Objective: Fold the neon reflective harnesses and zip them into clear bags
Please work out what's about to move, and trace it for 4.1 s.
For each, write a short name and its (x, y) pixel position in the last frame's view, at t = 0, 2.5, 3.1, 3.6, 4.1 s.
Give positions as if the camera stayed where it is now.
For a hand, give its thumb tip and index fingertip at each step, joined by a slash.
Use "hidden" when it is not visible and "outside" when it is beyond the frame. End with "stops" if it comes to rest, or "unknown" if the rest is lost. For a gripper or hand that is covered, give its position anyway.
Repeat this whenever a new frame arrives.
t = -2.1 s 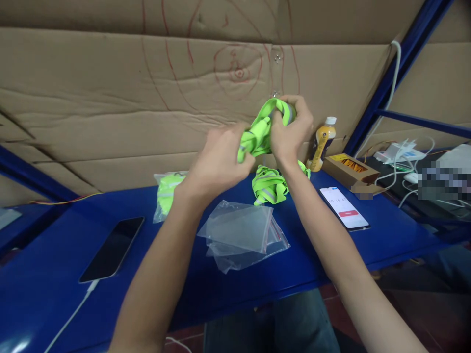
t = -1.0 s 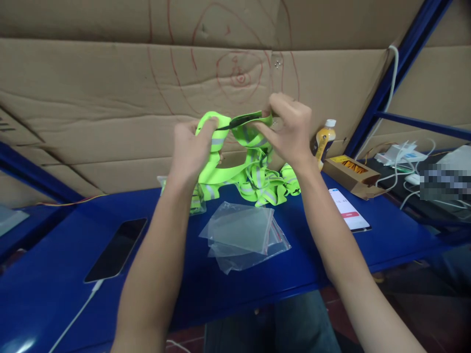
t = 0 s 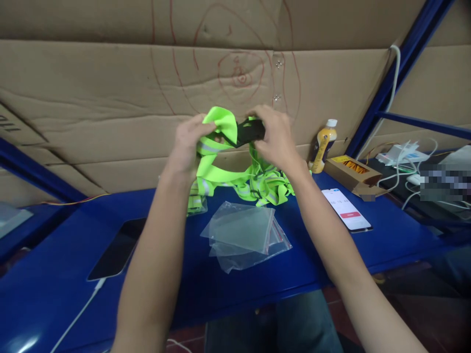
neon green reflective harness: (228, 155) (238, 160) (245, 173) (241, 169) (257, 167)
right hand: (246, 136)/(242, 124) (171, 291)/(211, 288) (228, 121)/(244, 135) (226, 111)/(245, 128) (267, 89)/(267, 115)

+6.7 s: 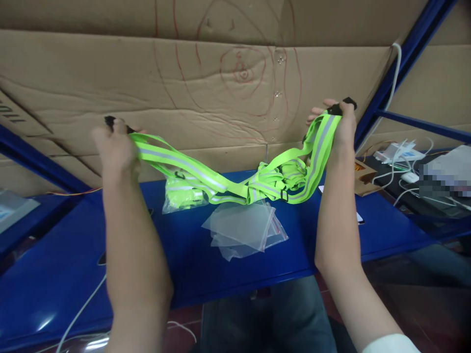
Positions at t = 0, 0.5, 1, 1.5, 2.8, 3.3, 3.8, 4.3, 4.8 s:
neon green reflective harness: (239, 186) (230, 157) (234, 171) (237, 182) (238, 172) (236, 169) (238, 164) (230, 164) (224, 146)
left hand: (124, 115)/(119, 124) (65, 136)/(75, 151) unknown
right hand: (336, 105)/(328, 105) (411, 83)/(379, 126) unknown

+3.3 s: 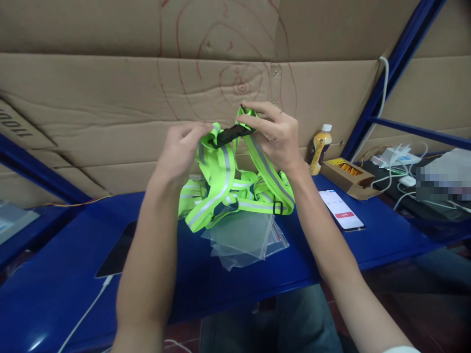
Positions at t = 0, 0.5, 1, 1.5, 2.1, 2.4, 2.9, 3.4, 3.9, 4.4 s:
neon green reflective harness: (235, 176) (238, 171) (230, 171) (224, 154) (233, 169) (233, 159) (220, 154) (230, 158) (235, 162) (238, 162)
right hand: (254, 127)/(232, 122) (262, 122)/(241, 110) (243, 134)/(240, 107) (262, 115)/(270, 109) (250, 133)/(244, 130) (250, 124)/(233, 116) (237, 138)/(222, 118) (242, 126)/(229, 121) (236, 140)/(238, 139) (245, 133)/(235, 129)

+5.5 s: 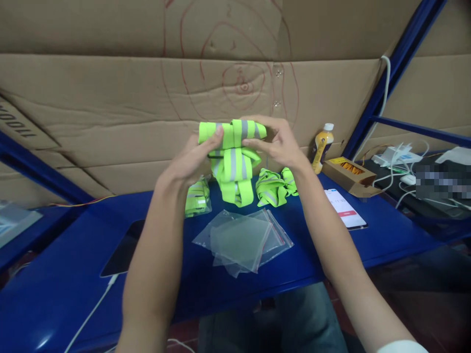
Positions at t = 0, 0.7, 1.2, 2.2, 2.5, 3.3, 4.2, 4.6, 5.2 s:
neon green reflective harness: (234, 157) (232, 154) (235, 154) (237, 164) (239, 155) (236, 144) (242, 132) (244, 139) (241, 148)
left hand: (228, 127)/(232, 136) (240, 155)/(232, 133) (220, 107)/(226, 131) (240, 141)/(234, 138) (246, 163)/(242, 136) (227, 112)/(242, 132) (253, 139)/(235, 112) (222, 101)/(241, 123) (218, 115)/(246, 124)
right hand: (239, 145)/(234, 128) (243, 158)/(231, 137) (230, 148)/(223, 135) (239, 148)/(229, 130) (240, 156)/(238, 134) (241, 145)/(233, 128) (239, 113)/(243, 120) (231, 120)/(237, 124) (222, 155)/(230, 137)

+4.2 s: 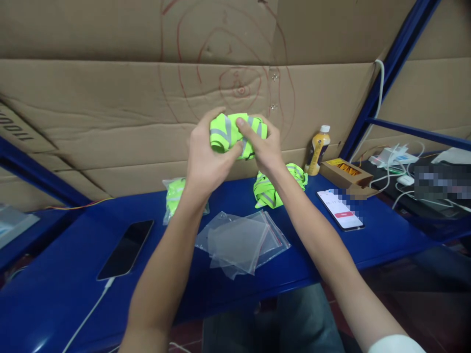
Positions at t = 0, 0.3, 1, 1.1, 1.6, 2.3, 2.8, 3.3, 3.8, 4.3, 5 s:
neon green reflective harness: (237, 134) (240, 141) (237, 151) (239, 155) (280, 181) (272, 189) (259, 200) (255, 207) (251, 207) (251, 201) (247, 204)
clear zip bag: (235, 242) (235, 242) (235, 242) (235, 242) (235, 242) (234, 210) (216, 218) (221, 224) (222, 222) (220, 213) (220, 216)
left hand: (248, 142)/(230, 115) (216, 104)/(237, 125) (213, 118)/(242, 126) (213, 121)/(242, 133) (255, 263)/(265, 209) (250, 223)/(237, 175) (255, 221)/(242, 185) (253, 223)/(246, 194) (256, 219)/(243, 190) (252, 211)/(239, 188) (247, 212)/(236, 192)
right hand: (234, 116)/(239, 122) (225, 123)/(233, 126) (218, 157)/(227, 139) (221, 162)/(231, 146) (274, 179)/(281, 172) (266, 193)/(267, 184) (250, 207)/(256, 192) (250, 217)/(249, 208) (246, 211)/(258, 213) (241, 207)/(257, 206) (242, 207)/(246, 209)

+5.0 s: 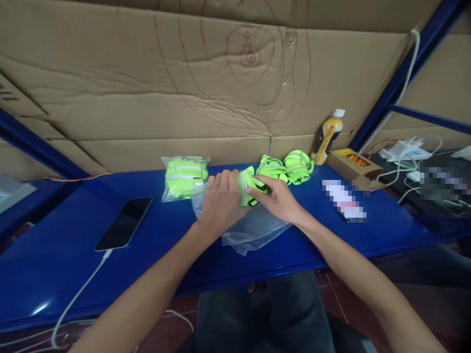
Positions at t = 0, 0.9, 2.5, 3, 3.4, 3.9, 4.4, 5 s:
neon green reflective harness: (250, 186) (252, 196) (246, 193) (215, 204) (213, 201) (224, 194) (246, 196) (231, 168)
clear zip bag: (221, 196) (227, 200) (233, 199) (224, 202) (224, 201) (224, 182) (245, 190) (229, 162)
left hand: (248, 195)/(239, 174) (247, 211)/(249, 179) (253, 215)/(249, 174) (247, 209)/(251, 180) (249, 202)/(253, 168) (253, 184)/(211, 140) (248, 174)/(247, 176) (205, 138)/(215, 146)
right hand: (245, 188)/(248, 191) (246, 192)/(252, 192) (249, 196)/(250, 183) (241, 214)/(241, 207) (244, 210)/(248, 208) (243, 191)/(247, 164) (261, 167)/(254, 170) (229, 138)/(235, 146)

